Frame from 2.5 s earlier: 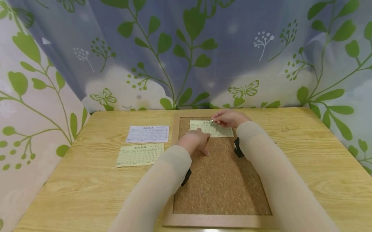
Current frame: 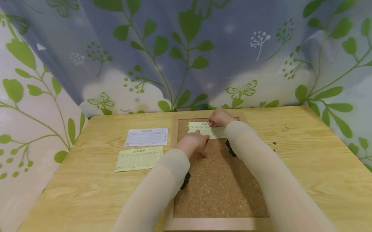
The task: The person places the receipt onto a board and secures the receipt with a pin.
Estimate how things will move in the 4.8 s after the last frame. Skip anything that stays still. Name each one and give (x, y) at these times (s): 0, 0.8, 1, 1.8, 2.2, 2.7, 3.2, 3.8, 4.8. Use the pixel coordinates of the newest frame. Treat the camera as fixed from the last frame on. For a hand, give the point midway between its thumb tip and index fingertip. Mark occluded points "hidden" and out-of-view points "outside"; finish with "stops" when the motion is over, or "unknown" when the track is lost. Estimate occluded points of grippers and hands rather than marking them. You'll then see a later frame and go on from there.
right hand: (208, 119) (209, 127) (208, 127) unknown

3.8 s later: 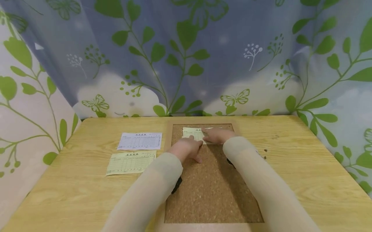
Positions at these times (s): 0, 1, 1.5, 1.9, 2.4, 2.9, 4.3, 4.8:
left hand: (201, 150) (201, 149) (199, 150) (195, 151) (191, 152) (181, 151) (145, 154) (135, 156)

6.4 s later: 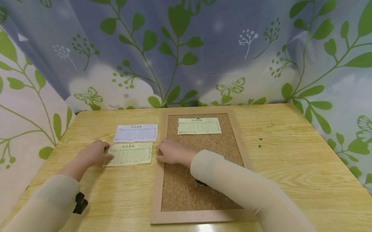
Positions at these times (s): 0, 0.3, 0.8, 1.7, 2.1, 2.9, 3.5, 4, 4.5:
yellow paper receipt: (128, 155) (128, 154) (128, 157) (127, 166) (129, 164) (134, 159) (139, 159) (143, 159) (147, 158)
left hand: (116, 151) (115, 152) (117, 156) (116, 160) (114, 159) (116, 157) (119, 155) (120, 154) (124, 153)
right hand: (159, 152) (158, 152) (157, 148) (154, 154) (157, 155) (160, 153) (164, 153) (166, 153) (169, 152)

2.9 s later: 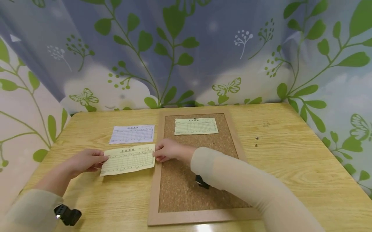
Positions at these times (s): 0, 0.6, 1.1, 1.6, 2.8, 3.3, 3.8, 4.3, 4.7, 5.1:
yellow paper receipt: (128, 159) (133, 158) (136, 157) (139, 156) (146, 152) (153, 151) (161, 151) (166, 149) (168, 149) (171, 149)
left hand: (112, 159) (115, 157) (116, 155) (120, 154) (127, 150) (133, 148) (142, 148) (146, 147) (149, 147) (152, 146)
right hand: (157, 154) (161, 154) (163, 153) (166, 152) (173, 150) (179, 149) (185, 147) (189, 146) (192, 146) (195, 146)

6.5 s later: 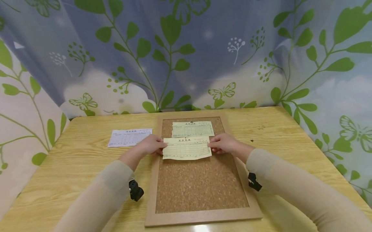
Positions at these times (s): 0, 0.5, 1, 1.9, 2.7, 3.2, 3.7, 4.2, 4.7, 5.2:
yellow paper receipt: (187, 148) (191, 149) (193, 149) stops
left hand: (165, 145) (170, 146) (172, 146) (173, 147) (174, 149) (174, 148) (188, 159) unknown
right hand: (207, 144) (211, 144) (213, 144) (213, 145) (213, 145) (213, 145) (213, 145) (214, 144) (225, 138) (242, 134)

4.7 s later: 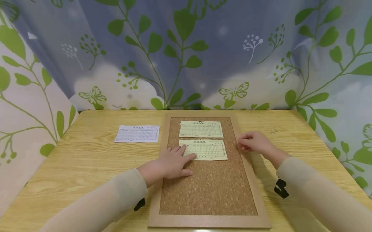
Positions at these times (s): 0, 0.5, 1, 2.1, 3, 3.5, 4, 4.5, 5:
small metal pin: (263, 145) (262, 145) (262, 145) (256, 147) (245, 143) (231, 138) (224, 139) (215, 139) (206, 138)
right hand: (235, 140) (253, 137) (258, 148) (252, 145) (242, 141) (230, 137) (222, 137) (214, 136) (206, 135)

